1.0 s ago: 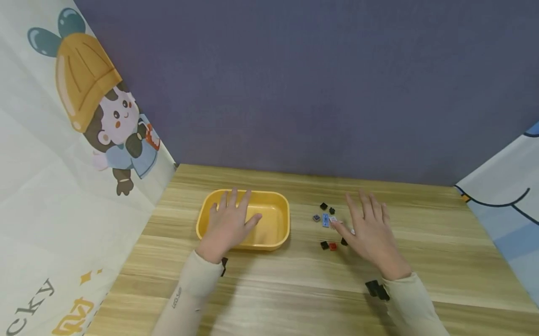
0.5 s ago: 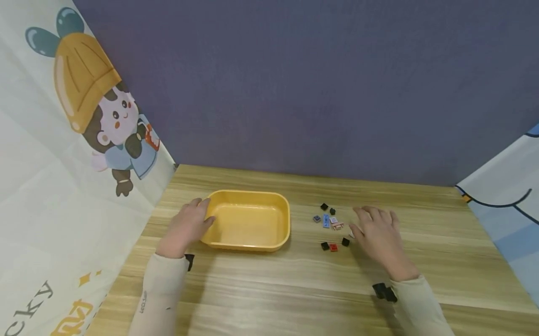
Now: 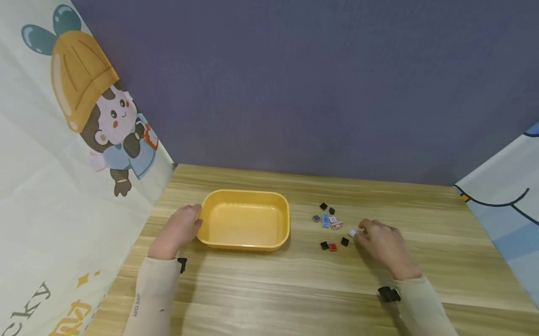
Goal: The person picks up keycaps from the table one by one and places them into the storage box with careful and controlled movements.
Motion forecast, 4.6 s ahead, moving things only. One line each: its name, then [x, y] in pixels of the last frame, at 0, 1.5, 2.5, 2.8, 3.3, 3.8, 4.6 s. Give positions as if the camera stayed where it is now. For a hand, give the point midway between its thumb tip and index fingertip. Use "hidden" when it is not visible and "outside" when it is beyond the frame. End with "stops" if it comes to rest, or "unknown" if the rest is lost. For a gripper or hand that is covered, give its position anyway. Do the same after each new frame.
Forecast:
white square keycap: [352, 232] [352, 229] [287, 209] [284, 209] [271, 210] stops
right hand: [362, 234] [357, 233] [291, 213] [287, 212] [304, 207] [340, 211] [345, 225]

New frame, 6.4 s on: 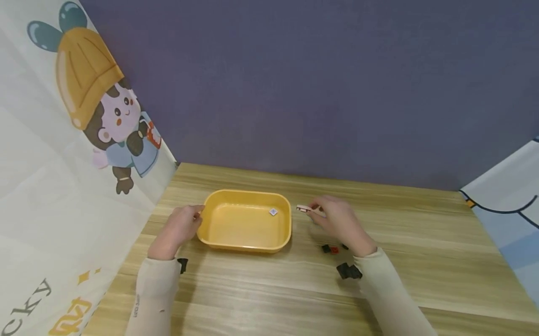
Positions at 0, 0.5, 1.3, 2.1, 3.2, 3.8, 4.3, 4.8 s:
long pink keycap: [303, 208] [274, 203] [273, 220] stops
white keycap with purple print: [334, 222] [334, 222] [334, 222] [334, 222] [324, 217] [286, 212] [268, 215] [276, 230]
right hand: [311, 214] [280, 207] [315, 210] [341, 223] [328, 221] [290, 214] [271, 219] [277, 219]

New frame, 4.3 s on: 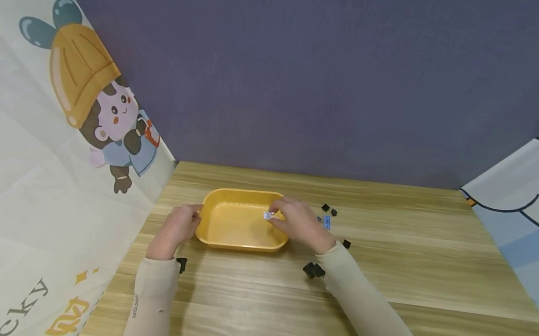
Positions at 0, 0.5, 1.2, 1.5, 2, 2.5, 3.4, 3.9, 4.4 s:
white keycap with purple print: [268, 215] [275, 229] stops
long blue keycap: [327, 222] [327, 222] [327, 222] [327, 222] [327, 222] [328, 222] [312, 212] [277, 209] [254, 213]
right hand: [271, 218] [276, 218] [320, 220] [332, 223] [333, 223] [332, 224] [316, 212] [282, 212] [258, 215]

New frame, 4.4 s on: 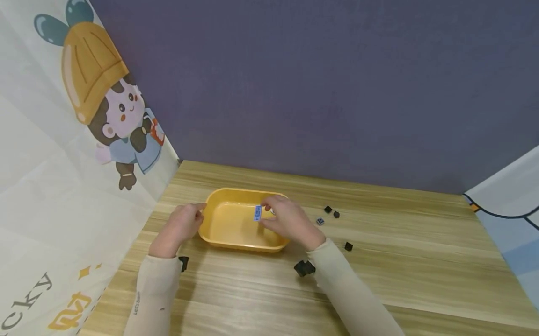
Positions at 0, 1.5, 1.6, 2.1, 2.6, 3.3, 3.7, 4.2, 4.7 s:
long blue keycap: [258, 213] [263, 226] stops
gray-blue square keycap: [320, 221] [320, 221] [320, 221] [320, 221] [320, 221] [320, 222] [320, 221] [306, 211] [276, 213]
right hand: [261, 215] [316, 218] [318, 219] [323, 222] [324, 222] [325, 224] [325, 223] [310, 214] [280, 216]

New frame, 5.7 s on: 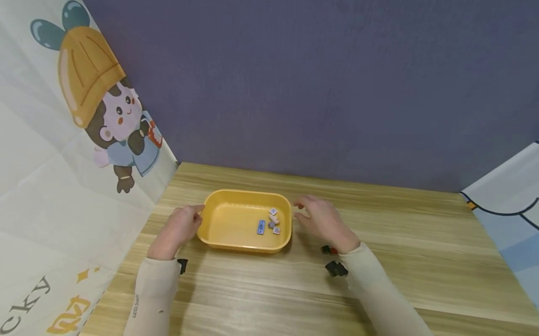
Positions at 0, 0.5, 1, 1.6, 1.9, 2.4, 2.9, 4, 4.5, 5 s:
red keycap: [334, 251] [334, 251] [334, 251] [335, 251] [334, 252] [330, 244] [308, 232] [275, 235] stops
right hand: [297, 211] [323, 225] [338, 248] [339, 255] [340, 255] [335, 248] [313, 236] [300, 227] [323, 237] [331, 249]

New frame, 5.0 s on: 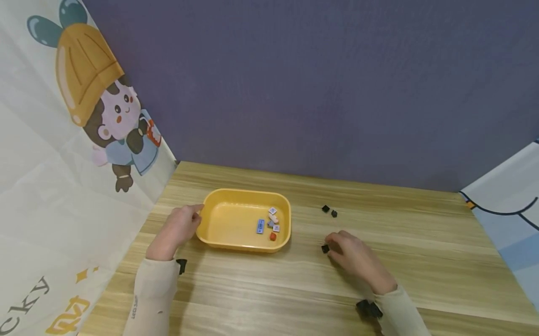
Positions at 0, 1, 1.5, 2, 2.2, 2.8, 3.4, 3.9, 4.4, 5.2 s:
black keycap: [325, 248] [325, 249] [325, 248] [320, 241] [313, 235] [293, 215] stops
left hand: [201, 212] [201, 212] [200, 212] [200, 212] [200, 212] [208, 207] [215, 205] stops
right hand: [330, 249] [331, 251] [331, 251] [325, 243] [318, 237] [300, 216] [309, 205] [340, 203] [362, 210] [363, 221]

